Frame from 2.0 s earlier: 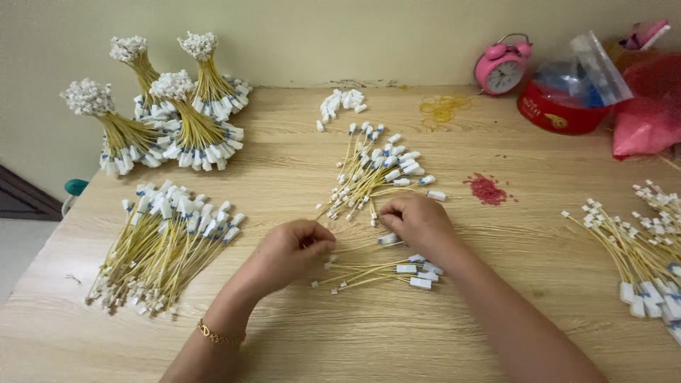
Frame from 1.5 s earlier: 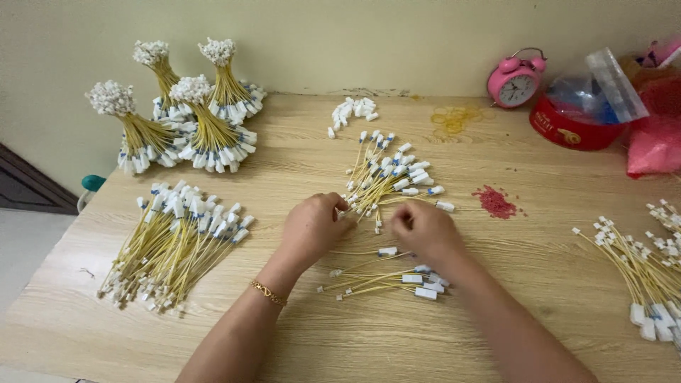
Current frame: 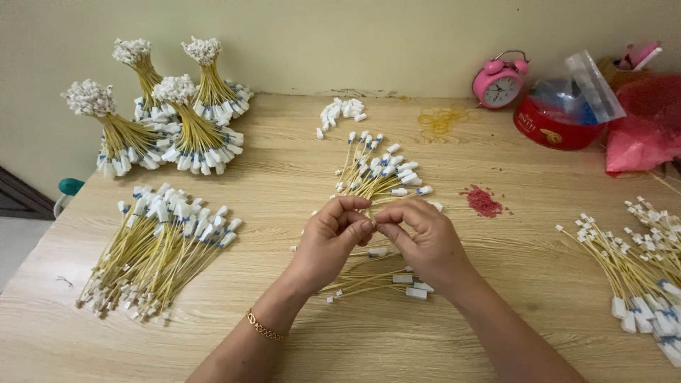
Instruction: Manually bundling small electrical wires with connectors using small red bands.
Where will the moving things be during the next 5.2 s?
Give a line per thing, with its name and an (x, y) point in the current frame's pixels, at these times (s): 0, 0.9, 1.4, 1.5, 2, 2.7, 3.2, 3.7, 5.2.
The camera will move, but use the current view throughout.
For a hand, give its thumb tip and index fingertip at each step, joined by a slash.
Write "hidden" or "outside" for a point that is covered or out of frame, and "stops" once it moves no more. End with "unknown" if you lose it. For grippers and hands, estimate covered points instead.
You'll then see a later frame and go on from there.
yellow wire with white connectors: (399, 211) (395, 232) (381, 243) (371, 248) (369, 256) (369, 256) hidden hidden hidden
yellow wire with white connectors: hidden hidden hidden hidden (368, 194) (373, 175) (406, 197) (400, 212) (399, 218)
left hand: (367, 222)/(369, 207) (364, 233)/(368, 207) (343, 252)/(346, 239) (329, 260)/(331, 258) (335, 207)/(328, 198) (340, 178)/(340, 170) (365, 212)/(369, 205) (370, 220)/(373, 212) (367, 217)/(366, 207)
right hand: (379, 227)/(379, 222) (377, 234)/(372, 231) (448, 193)/(450, 190) (461, 192)/(465, 189) (464, 189)/(471, 190) (418, 196)/(414, 191) (387, 214)/(385, 208) (382, 221)/(379, 212) (379, 225)/(378, 218)

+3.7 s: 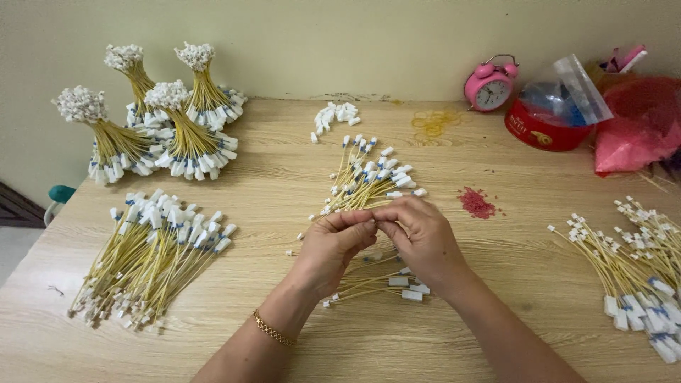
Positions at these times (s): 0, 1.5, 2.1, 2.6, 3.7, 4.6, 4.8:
yellow wire with white connectors: (396, 216) (395, 222) (395, 224) (395, 228) (366, 257) stops
yellow wire with white connectors: hidden hidden hidden hidden (372, 200) (378, 179) (390, 193)
left hand: (366, 225)/(369, 216) (363, 222)/(362, 212) (363, 225)/(361, 214) (363, 225)/(361, 211) (344, 223)/(340, 214) (351, 187)/(349, 187) (348, 199)/(350, 197)
right hand: (379, 226)/(375, 216) (375, 230)/(374, 222) (375, 232)/(376, 224) (383, 230)/(376, 225) (468, 212)/(477, 217) (432, 214)/(424, 208) (395, 212)/(387, 208)

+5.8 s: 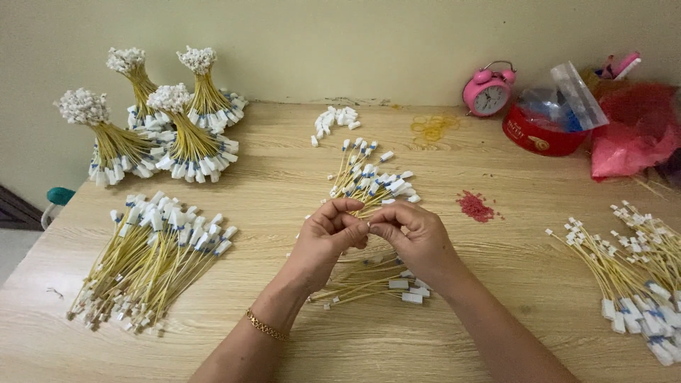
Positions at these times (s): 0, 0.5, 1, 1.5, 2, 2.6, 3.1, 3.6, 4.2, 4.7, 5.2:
yellow wire with white connectors: (392, 220) (391, 225) (370, 251) (369, 256) (369, 256) hidden hidden hidden hidden hidden hidden
yellow wire with white connectors: hidden hidden hidden (364, 208) (355, 217) (379, 211) (402, 218) (391, 232) (387, 235) (387, 237) (369, 253)
left hand: (364, 225)/(361, 207) (367, 231)/(367, 210) (338, 253)/(343, 246) (339, 233)/(336, 229) (341, 254)/(329, 249) (350, 219)/(352, 213) (360, 226)/(363, 218) (364, 229)/(363, 217) (359, 230)/(359, 217) (363, 231)/(363, 220) (326, 254)/(334, 248)
right hand: (372, 229)/(371, 224) (377, 229)/(372, 227) (491, 210)/(496, 209) (504, 216)/(511, 218) (501, 204)/(499, 202) (388, 222)/(382, 216) (380, 232)/(375, 225) (379, 237)/(375, 228) (374, 238)/(371, 231) (378, 236)/(375, 233) (500, 207)/(510, 208)

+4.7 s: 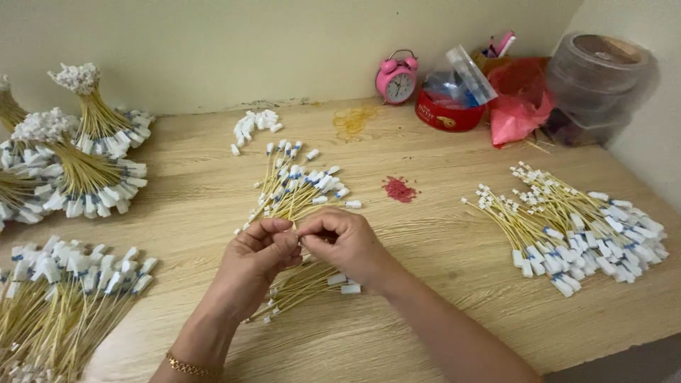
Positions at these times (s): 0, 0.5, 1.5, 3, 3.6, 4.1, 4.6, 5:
yellow wire with white connectors: (318, 238) (305, 258) (305, 258) (305, 258) hidden hidden hidden hidden
yellow wire with white connectors: hidden hidden (296, 212) (298, 203) (325, 223) (324, 229) (323, 232) (321, 250)
left hand: (290, 238)/(289, 227) (257, 267)/(267, 259) (277, 234)/(264, 233) (265, 208)/(267, 204) (293, 226)/(294, 214) (296, 228)/(295, 211) (294, 231)/(293, 209) (295, 246)/(295, 224)
right hand: (304, 240)/(300, 238) (422, 190)/(432, 189) (421, 180)/(419, 172) (340, 210)/(337, 201) (305, 232)/(302, 227) (307, 233)/(304, 230) (312, 238)/(302, 235) (310, 245)/(305, 243)

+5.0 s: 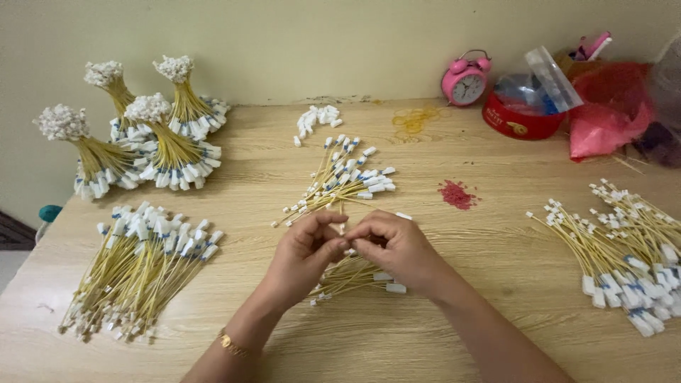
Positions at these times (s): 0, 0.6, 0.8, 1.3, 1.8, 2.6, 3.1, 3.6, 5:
yellow wire with white connectors: (367, 246) (346, 250) (346, 250) (346, 250) (346, 250) hidden hidden hidden hidden
yellow wire with white connectors: hidden hidden (345, 190) (348, 190) (349, 189) (379, 226) (379, 232) (378, 235) (345, 251)
left hand: (344, 239)/(345, 218) (310, 214)/(309, 209) (311, 199)/(316, 191) (336, 206)/(324, 196) (320, 199)/(319, 193) (351, 226)/(350, 213) (354, 230)/(354, 215) (354, 229)/(353, 211) (320, 202)/(321, 188)
right hand: (357, 240)/(353, 237) (472, 198)/(477, 194) (469, 200)/(473, 198) (480, 194)/(485, 191) (462, 187)/(462, 181) (368, 231)/(367, 224) (365, 233)/(363, 225) (368, 237)/(364, 232) (466, 201)/(472, 198)

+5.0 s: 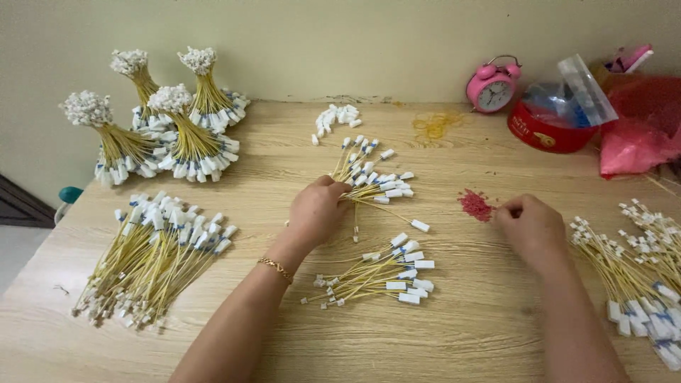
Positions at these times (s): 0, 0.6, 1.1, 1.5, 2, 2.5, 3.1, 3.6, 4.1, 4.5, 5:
yellow wire with white connectors: (383, 210) (385, 233) (387, 228) (386, 230) (388, 233) (387, 235) (387, 235) (388, 240) (389, 241) (377, 250) (377, 250)
left hand: (345, 202)/(348, 189) (357, 212)/(356, 210) (360, 222)/(362, 214) (363, 226)/(364, 212) (364, 229)/(365, 213) (361, 227)/(362, 209) (362, 228)/(362, 210) (365, 233)/(366, 212) (369, 235)/(367, 210) (353, 244)/(359, 229) (315, 218)/(314, 210)
right hand: (498, 213)/(504, 210) (403, 225)/(396, 218) (374, 227)/(375, 221) (373, 233)/(371, 227) (374, 234)/(373, 230) (375, 238)/(372, 230) (376, 237)/(375, 230) (375, 242)/(372, 237) (379, 240)/(374, 236) (445, 193)/(441, 187) (500, 199)/(511, 202)

